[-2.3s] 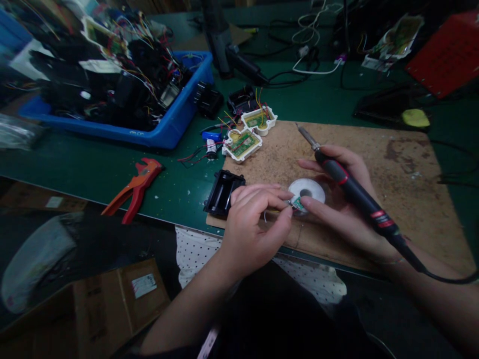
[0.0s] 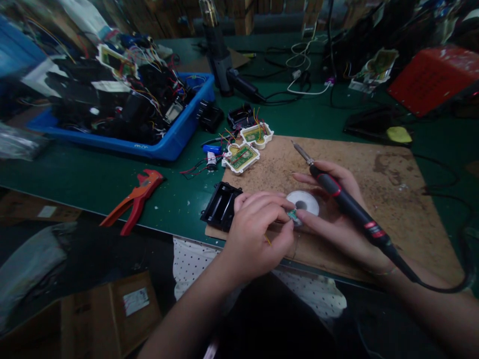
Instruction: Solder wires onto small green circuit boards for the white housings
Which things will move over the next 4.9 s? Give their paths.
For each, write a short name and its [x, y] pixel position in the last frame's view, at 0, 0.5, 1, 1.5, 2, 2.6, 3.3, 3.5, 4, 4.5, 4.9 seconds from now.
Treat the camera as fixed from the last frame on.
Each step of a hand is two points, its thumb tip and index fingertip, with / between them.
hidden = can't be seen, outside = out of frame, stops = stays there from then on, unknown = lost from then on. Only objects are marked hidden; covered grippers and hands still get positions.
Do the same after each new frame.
black and red soldering iron: [348, 203] [412, 181] [395, 211] [384, 210] [391, 212] [387, 213] [390, 213] [410, 205] [462, 185] outside outside
black plastic housing: [222, 206] [222, 206] [222, 206] [222, 206] [222, 206] [222, 206] [222, 206] [222, 206] [222, 206] [164, 187] [156, 186]
left hand: [288, 222]/[289, 227] [287, 220]/[289, 227] [287, 220]/[288, 227] [286, 221]/[287, 228] [285, 220]/[285, 227] [286, 223]/[286, 229] [284, 222]/[285, 227] [283, 220]/[282, 226] [277, 220]/[278, 224] [200, 187]/[200, 188] [242, 184]/[240, 174]
right hand: [296, 217]/[318, 166] [456, 172]/[385, 167] [371, 193]/[363, 207] [361, 194]/[357, 207] [378, 196]/[362, 207] [368, 196]/[358, 206] [375, 198]/[362, 207] unknown

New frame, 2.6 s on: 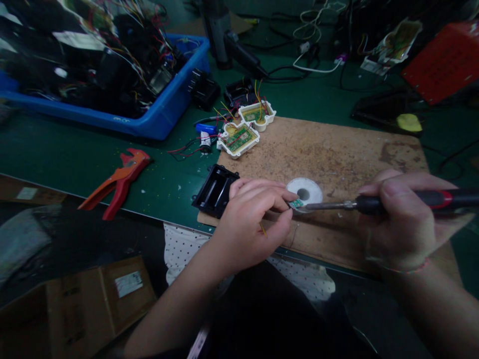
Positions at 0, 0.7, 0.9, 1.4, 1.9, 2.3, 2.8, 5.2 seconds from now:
black and red soldering iron: [408, 202] [410, 203] [434, 195] outside outside outside outside [465, 152]
black plastic housing: [216, 190] [216, 190] [216, 190] [216, 190] [151, 167] [143, 166] stops
white housing with green board and wires: [239, 140] [239, 140] [239, 140] [239, 140] [239, 140] [241, 137] [230, 170] [259, 198]
left hand: [287, 211]/[286, 217] [285, 210]/[285, 216] [284, 208]/[283, 214] [278, 208]/[279, 211] [191, 169]/[191, 170] [239, 167]/[238, 156] [217, 186]/[229, 184] [258, 182]/[262, 181]

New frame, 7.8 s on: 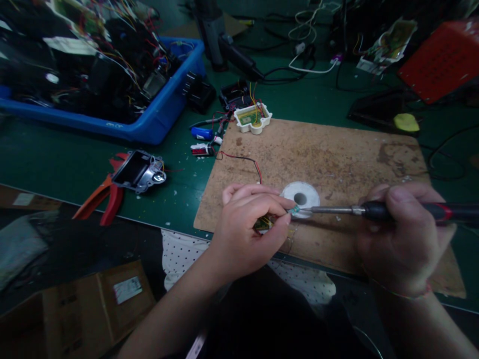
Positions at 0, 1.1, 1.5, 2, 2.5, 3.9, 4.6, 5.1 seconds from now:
black and red soldering iron: [415, 211] [400, 212] [398, 213] [411, 211] [411, 207] [358, 201] [364, 208] [362, 207]
left hand: [284, 214]/[286, 222] [283, 213]/[286, 222] [283, 213]/[286, 224] [283, 215]/[285, 224] [282, 214]/[284, 225] [272, 212]/[277, 205] [263, 192]/[261, 194] [285, 214]/[283, 223]
right hand: [392, 195]/[385, 205] [370, 195]/[367, 207] [370, 195]/[368, 208] [392, 197]/[386, 204] [368, 191]/[377, 173] [296, 214]/[330, 158] stops

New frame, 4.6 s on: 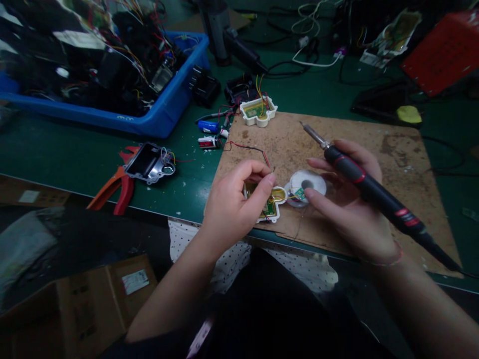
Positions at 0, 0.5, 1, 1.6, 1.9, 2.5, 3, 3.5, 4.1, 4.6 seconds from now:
black and red soldering iron: [370, 188] [369, 188] [369, 186] [371, 187] [413, 171] [420, 191] [408, 194] [408, 193] [414, 193] [409, 186]
white housing with green board and wires: [265, 201] [269, 201] [273, 205] [274, 205] [274, 206] stops
left hand: [273, 179]/[272, 180] [294, 199]/[292, 208] stops
right hand: [305, 198]/[339, 145] [304, 198]/[337, 144] [304, 199]/[339, 146] [305, 197]/[342, 145] [391, 158]/[388, 138] [409, 173]/[393, 188] [388, 178]/[383, 189] [385, 179]/[381, 190] [396, 178]/[392, 187] [384, 175]/[383, 152]

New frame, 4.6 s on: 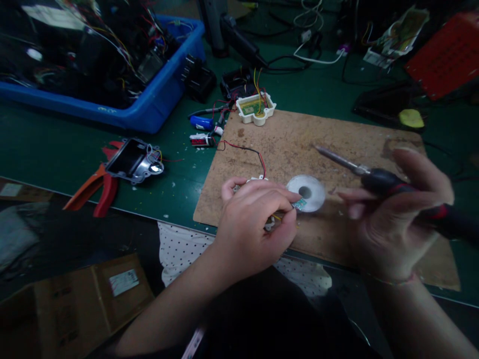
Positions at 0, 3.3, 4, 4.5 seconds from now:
black and red soldering iron: [419, 201] hidden [376, 213] [381, 212]
white housing with green board and wires: [270, 217] [259, 212] [259, 202] [268, 213]
left hand: [288, 209]/[291, 218] [278, 199]/[278, 195] [291, 208]/[289, 214] [295, 208]/[297, 215]

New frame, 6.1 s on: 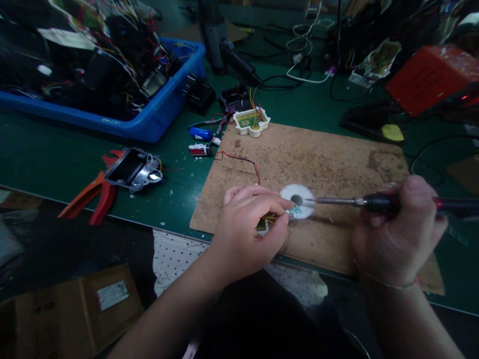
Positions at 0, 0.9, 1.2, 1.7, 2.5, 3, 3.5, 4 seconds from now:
black and red soldering iron: [412, 204] [397, 213] [395, 213] [393, 212] [404, 211] [373, 207] [358, 209] [357, 210]
white housing with green board and wires: [263, 219] [262, 220] [261, 220] [262, 221] [262, 221] [261, 221] [255, 221] [252, 216]
left hand: [282, 215]/[285, 223] [283, 215]/[286, 221] [283, 215]/[285, 221] [282, 214]/[284, 221] [282, 214]/[283, 222] [282, 215]/[285, 222] [282, 231]/[286, 219] [257, 205]/[255, 198]
right hand: [411, 181]/[394, 201] [380, 198]/[380, 210] [378, 196]/[379, 212] [378, 198]/[379, 211] [404, 195]/[397, 209] [307, 214]/[349, 170] [296, 218]/[329, 168] [296, 217]/[326, 168]

